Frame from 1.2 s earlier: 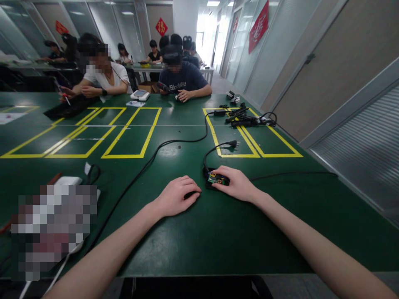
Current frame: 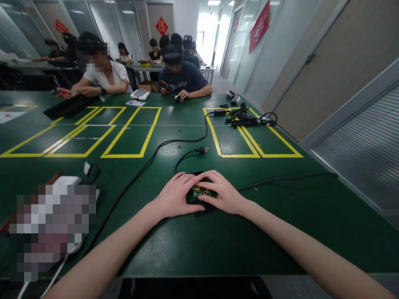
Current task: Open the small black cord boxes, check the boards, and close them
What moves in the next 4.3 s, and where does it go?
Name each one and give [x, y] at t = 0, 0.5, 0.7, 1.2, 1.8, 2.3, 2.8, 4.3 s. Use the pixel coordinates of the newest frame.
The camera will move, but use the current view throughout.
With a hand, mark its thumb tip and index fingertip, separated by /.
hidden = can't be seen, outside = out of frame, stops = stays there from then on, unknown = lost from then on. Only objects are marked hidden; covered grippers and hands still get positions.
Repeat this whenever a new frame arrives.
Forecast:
black cord box with circuit board and power cord: [201, 193] [199, 193] [201, 193] [199, 186] [200, 184] [201, 195] stops
left hand: [203, 209]/[206, 177] [202, 202]/[201, 184] [201, 199]/[199, 188] [192, 184]/[194, 183] [191, 180]/[192, 181] [188, 193]/[190, 195] [189, 192]/[192, 194] [192, 192]/[189, 198]
right hand: [198, 197]/[192, 187] [201, 197]/[195, 190] [206, 201]/[197, 190] [205, 189]/[201, 183] [211, 183]/[210, 182] [212, 192]/[214, 195] [212, 191]/[211, 192] [210, 194]/[216, 200]

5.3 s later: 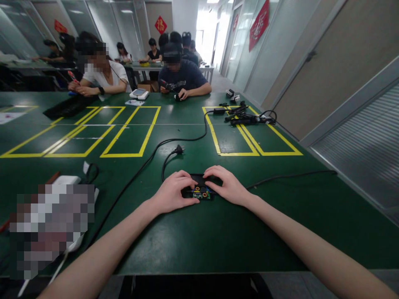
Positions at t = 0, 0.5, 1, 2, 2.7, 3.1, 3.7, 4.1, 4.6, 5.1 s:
black plastic box lid: [198, 179] [199, 180] [200, 176] [202, 185] [200, 186] [200, 186] [201, 186] [202, 187] stops
left hand: [197, 202]/[194, 192] [199, 202]/[199, 190] [198, 193]/[197, 185] [194, 195]/[198, 185] [194, 196]/[199, 185] [195, 196]/[201, 184] [195, 196]/[198, 183] [196, 197]/[196, 187] [199, 195]/[196, 188] [199, 199]/[197, 191]
right hand: [207, 181]/[204, 181] [206, 183]/[200, 178] [207, 183]/[205, 177] [211, 196]/[206, 188] [208, 197]/[208, 191] [209, 195]/[210, 189] [211, 197]/[212, 190] [211, 200]/[212, 193] [209, 198]/[203, 188] [205, 198]/[199, 190]

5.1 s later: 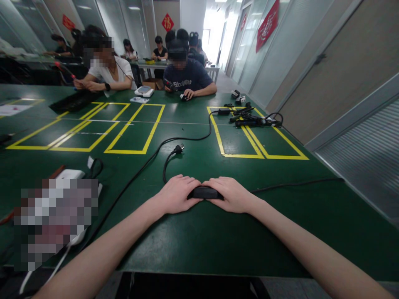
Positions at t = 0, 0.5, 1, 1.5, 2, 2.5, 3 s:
left hand: [201, 199]/[199, 191] [203, 202]/[199, 194] [207, 202]/[203, 193] [206, 203]/[207, 193] [205, 201]/[206, 187] [204, 191]/[205, 183] [204, 192]/[205, 180]
right hand: [207, 199]/[202, 190] [206, 201]/[203, 193] [204, 205]/[212, 196] [205, 205]/[212, 196] [207, 199]/[206, 190] [212, 192]/[200, 184] [208, 193]/[207, 187]

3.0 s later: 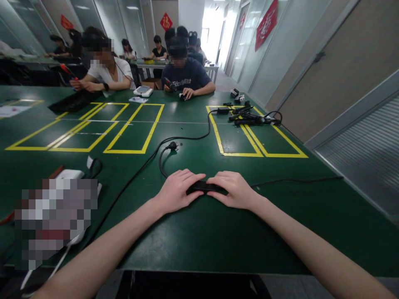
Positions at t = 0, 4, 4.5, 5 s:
black cord box with circuit board and power cord: [205, 188] hidden [286, 154] [283, 152]
left hand: [203, 191]/[204, 179] [203, 194]/[210, 188] [203, 195]/[208, 191] [203, 195]/[207, 194]

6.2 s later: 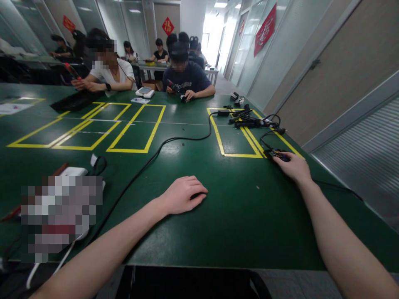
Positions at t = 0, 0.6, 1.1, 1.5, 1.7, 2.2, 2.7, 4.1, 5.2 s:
black cord box with circuit board and power cord: [260, 163] [215, 178] [206, 195] [202, 190] [203, 189] [201, 185] [200, 182] [205, 192] [201, 184]
left hand: [205, 196]/[208, 196] [205, 192]/[211, 185] [204, 204]/[211, 182] [206, 196]/[206, 175] [203, 192]/[206, 176] [190, 185]/[193, 180] [189, 183]/[193, 179] [196, 194]/[193, 191] [189, 184]/[186, 188]

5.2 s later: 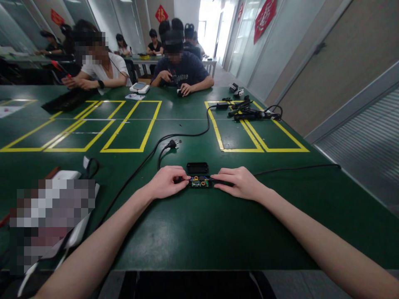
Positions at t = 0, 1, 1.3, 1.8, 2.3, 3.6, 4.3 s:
left hand: [187, 182]/[185, 186] [187, 182]/[189, 184] [195, 193]/[198, 172] [194, 190]/[199, 177] [194, 192]/[197, 181] stops
right hand: [215, 185]/[210, 179] [212, 187]/[211, 185] [211, 179]/[204, 162] [210, 178]/[203, 174] [210, 175]/[204, 160] [211, 175]/[207, 168] [210, 176]/[206, 169]

